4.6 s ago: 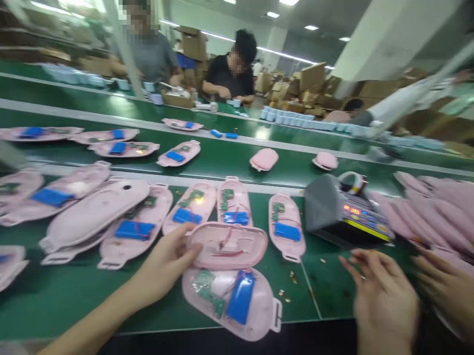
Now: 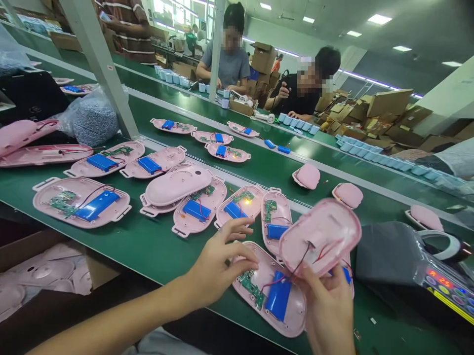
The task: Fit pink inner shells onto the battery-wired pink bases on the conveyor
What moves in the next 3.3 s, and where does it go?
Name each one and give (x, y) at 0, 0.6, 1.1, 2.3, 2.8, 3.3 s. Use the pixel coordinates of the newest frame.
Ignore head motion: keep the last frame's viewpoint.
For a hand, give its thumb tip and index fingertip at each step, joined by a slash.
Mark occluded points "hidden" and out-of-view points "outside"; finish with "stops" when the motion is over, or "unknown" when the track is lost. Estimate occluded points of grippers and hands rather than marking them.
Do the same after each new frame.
pink inner shell with wires: (320, 240) (307, 269) (280, 293) (261, 255) (264, 257) hidden
left hand: (253, 258)/(257, 265) (250, 255)/(254, 255) (249, 260)/(255, 261) (257, 252)/(242, 242) (253, 249)/(255, 242) unknown
right hand: (302, 255)/(311, 244) (250, 272)/(268, 247) unknown

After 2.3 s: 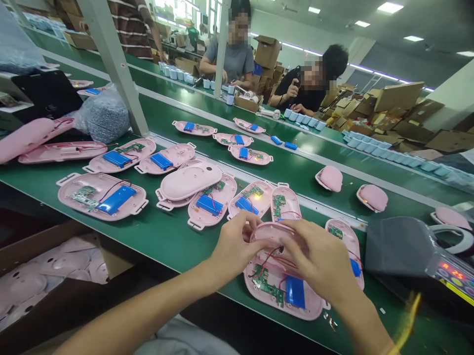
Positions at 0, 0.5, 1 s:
left hand: (272, 244)/(257, 234) (267, 241)/(269, 235) unknown
right hand: (285, 234)/(281, 230) (288, 242)/(285, 237) outside

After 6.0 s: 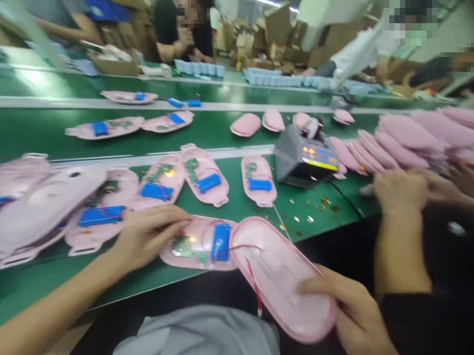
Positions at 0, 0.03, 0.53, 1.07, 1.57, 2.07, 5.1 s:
pink inner shell with wires: (281, 279) (267, 260) (207, 215) (184, 214) (182, 204) (181, 207) (251, 128)
pink base with blue battery: (201, 244) (198, 243) (190, 247) (190, 247) (190, 247) (190, 247) hidden
pink base with blue battery: (167, 121) (167, 121) (167, 121) (167, 121) (167, 121) (167, 121) (208, 97)
left hand: (184, 220)/(191, 223) (183, 220)/(190, 223) (161, 217)/(165, 221) (170, 218)/(146, 214) (165, 214)/(167, 205) (169, 212)/(169, 201) (221, 68)/(217, 66)
right hand: (318, 289)/(300, 278) (305, 275)/(288, 269) (235, 202)/(230, 210) (181, 204)/(179, 188) (204, 190)/(206, 186) (315, 174)/(314, 181) unknown

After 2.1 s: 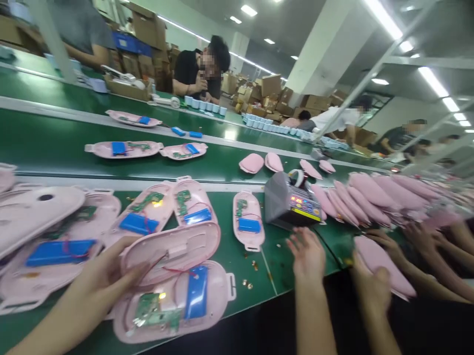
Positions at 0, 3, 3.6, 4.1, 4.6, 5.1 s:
pink inner shell with wires: (170, 253) (252, 173) stops
pink base with blue battery: (183, 151) (214, 139) (200, 295) (212, 309) (171, 302) (184, 288)
pink inner shell with wires: hidden hidden hidden hidden outside (235, 265)
left hand: (155, 259)/(158, 243) (230, 120)/(227, 117) (182, 310)/(180, 272) (207, 301)/(222, 288) (143, 305)/(152, 287) (165, 289)/(173, 298)

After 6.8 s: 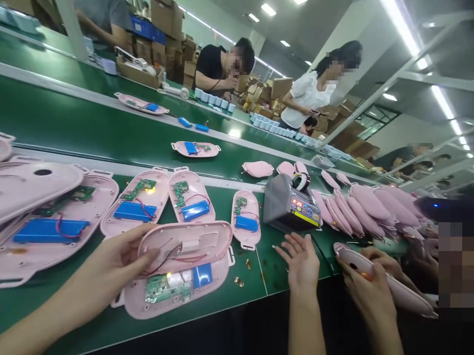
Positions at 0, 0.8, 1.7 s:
pink inner shell with wires: (185, 246) (156, 253) (155, 262)
left hand: (158, 255)/(163, 228) (146, 266)/(162, 244) (146, 261)/(154, 261)
right hand: (304, 235)/(293, 239) (158, 243)/(158, 253) (169, 233)/(168, 235)

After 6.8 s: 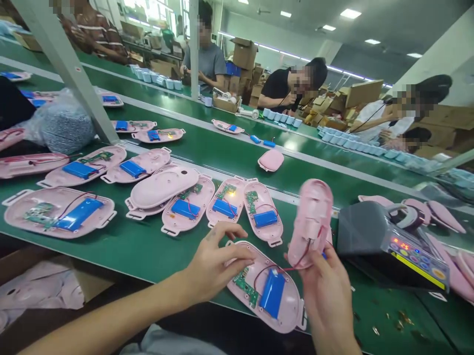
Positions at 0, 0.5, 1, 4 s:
pink inner shell with wires: (311, 224) (308, 267) (281, 255) (267, 247)
left hand: (250, 254)/(255, 259) (254, 250)/(260, 253) (255, 249)/(236, 231) (260, 243)/(258, 235)
right hand: (305, 243)/(306, 233) (258, 257)/(269, 242) (294, 249)/(310, 222) (466, 320)/(443, 322)

